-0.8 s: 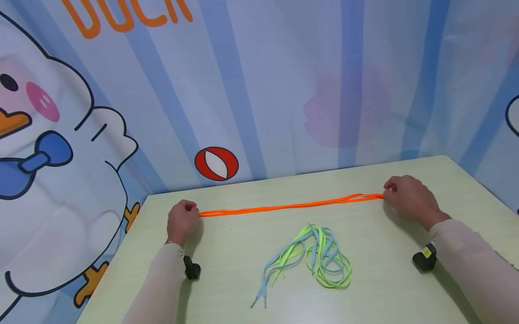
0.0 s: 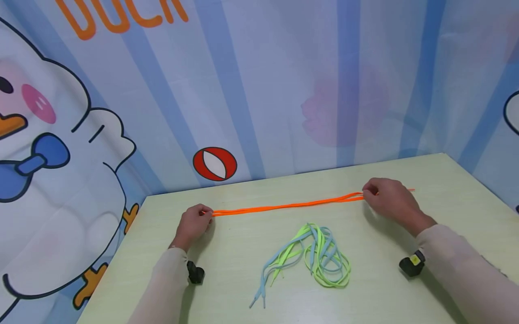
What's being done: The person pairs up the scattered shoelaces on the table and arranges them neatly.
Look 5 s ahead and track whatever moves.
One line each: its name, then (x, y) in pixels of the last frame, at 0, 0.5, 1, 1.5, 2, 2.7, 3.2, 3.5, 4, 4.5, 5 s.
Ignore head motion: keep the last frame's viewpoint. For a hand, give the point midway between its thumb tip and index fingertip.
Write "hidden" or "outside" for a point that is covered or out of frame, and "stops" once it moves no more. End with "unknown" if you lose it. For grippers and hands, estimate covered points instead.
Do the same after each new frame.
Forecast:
neon green shoelace: (320, 250) (320, 250) (320, 250) (320, 250) (320, 250) (318, 259) (318, 266) (320, 267) (319, 265) stops
neon green shoelace: (335, 285) (335, 285) (335, 285) (335, 285) (335, 285) (336, 292) (338, 297) (340, 301) (339, 302) (339, 299) (343, 302)
light blue shoelaces: (311, 250) (311, 250) (311, 250) (311, 250) (311, 250) (310, 256) (310, 260) stops
left hand: (216, 209) (231, 214) (240, 218) (251, 224) (257, 224) (269, 227) (274, 228) (284, 230) (288, 230) (287, 222) (280, 218)
right hand: (356, 191) (342, 195) (335, 204) (326, 209) (319, 217) (309, 234) (309, 240) (308, 240) (305, 238) (301, 233) (308, 243)

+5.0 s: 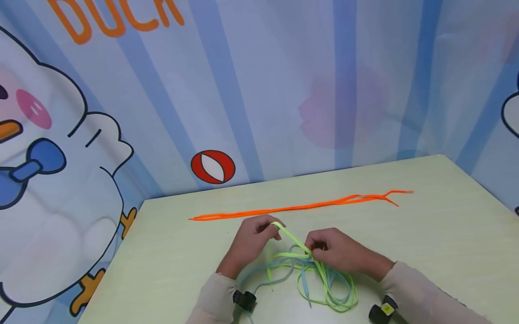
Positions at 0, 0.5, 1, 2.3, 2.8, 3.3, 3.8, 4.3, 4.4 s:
neon green shoelace: (319, 266) (313, 281) (314, 276) (323, 274) (330, 264) (313, 236) (309, 235) stops
neon green shoelace: (342, 307) (343, 309) (343, 307) (347, 317) stops
left hand: (278, 221) (262, 222) (273, 225) (268, 221) (262, 219) (258, 215) (251, 213) (245, 210) (243, 210)

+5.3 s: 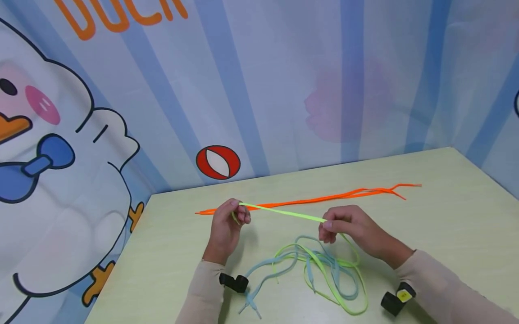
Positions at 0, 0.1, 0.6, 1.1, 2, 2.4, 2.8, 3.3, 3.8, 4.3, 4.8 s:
neon green shoelace: (311, 218) (311, 217) (307, 212) (307, 206) (300, 201) (300, 200) (301, 195) (299, 194) stops
left hand: (241, 202) (241, 201) (235, 200) (238, 203) (230, 205) (229, 206) (227, 206) (224, 206) (220, 205) (217, 205) (215, 205)
right hand: (318, 224) (319, 223) (322, 218) (328, 211) (342, 202) (350, 196) (353, 189) (349, 187) stops

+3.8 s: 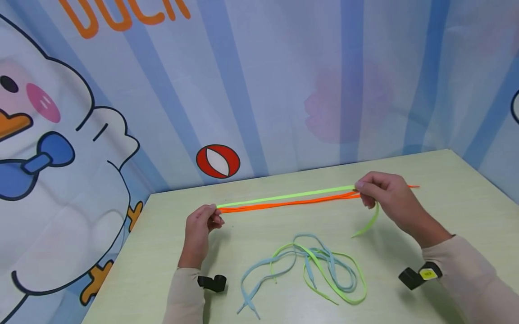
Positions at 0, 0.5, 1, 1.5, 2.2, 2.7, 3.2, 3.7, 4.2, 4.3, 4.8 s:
neon green shoelace: (296, 194) (295, 193) (295, 195) (295, 197) (294, 198) (294, 203) (294, 211) (296, 215) (297, 221) stops
left hand: (220, 204) (217, 204) (215, 204) (213, 205) (209, 207) (210, 211) (211, 217) (210, 218) (210, 221) stops
right hand: (349, 187) (347, 185) (347, 184) (351, 182) (355, 182) (357, 188) (359, 194) (362, 198) (367, 201) (368, 201) (376, 205)

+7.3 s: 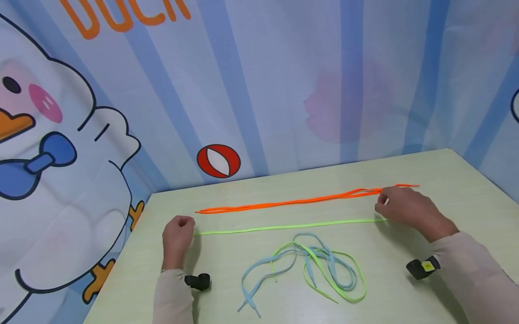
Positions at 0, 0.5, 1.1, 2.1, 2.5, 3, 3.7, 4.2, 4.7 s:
light blue shoelaces: (307, 257) (307, 257) (307, 257) (307, 257) (305, 261) (305, 269) (306, 274) stops
left hand: (196, 216) (207, 214) (226, 213) (255, 224) (260, 227) (266, 229) (286, 235) (284, 240) (278, 242)
right hand: (370, 203) (361, 204) (348, 211) (309, 249) (309, 257) (312, 257) (300, 254) (299, 250) (300, 243)

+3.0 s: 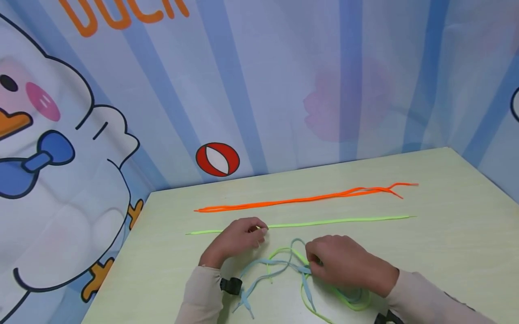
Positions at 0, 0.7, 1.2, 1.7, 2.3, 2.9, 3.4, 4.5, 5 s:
neon green shoelace: (355, 308) (346, 305) (345, 305) (346, 302) (349, 294) (352, 269) (313, 236) (305, 227) (302, 223)
left hand: (265, 228) (284, 234) (282, 238) (277, 241) (261, 230) (251, 221) (236, 210) (209, 204) (200, 204)
right hand: (311, 256) (299, 252) (297, 249) (299, 242) (303, 232) (307, 227) (307, 226) (312, 224) (314, 220)

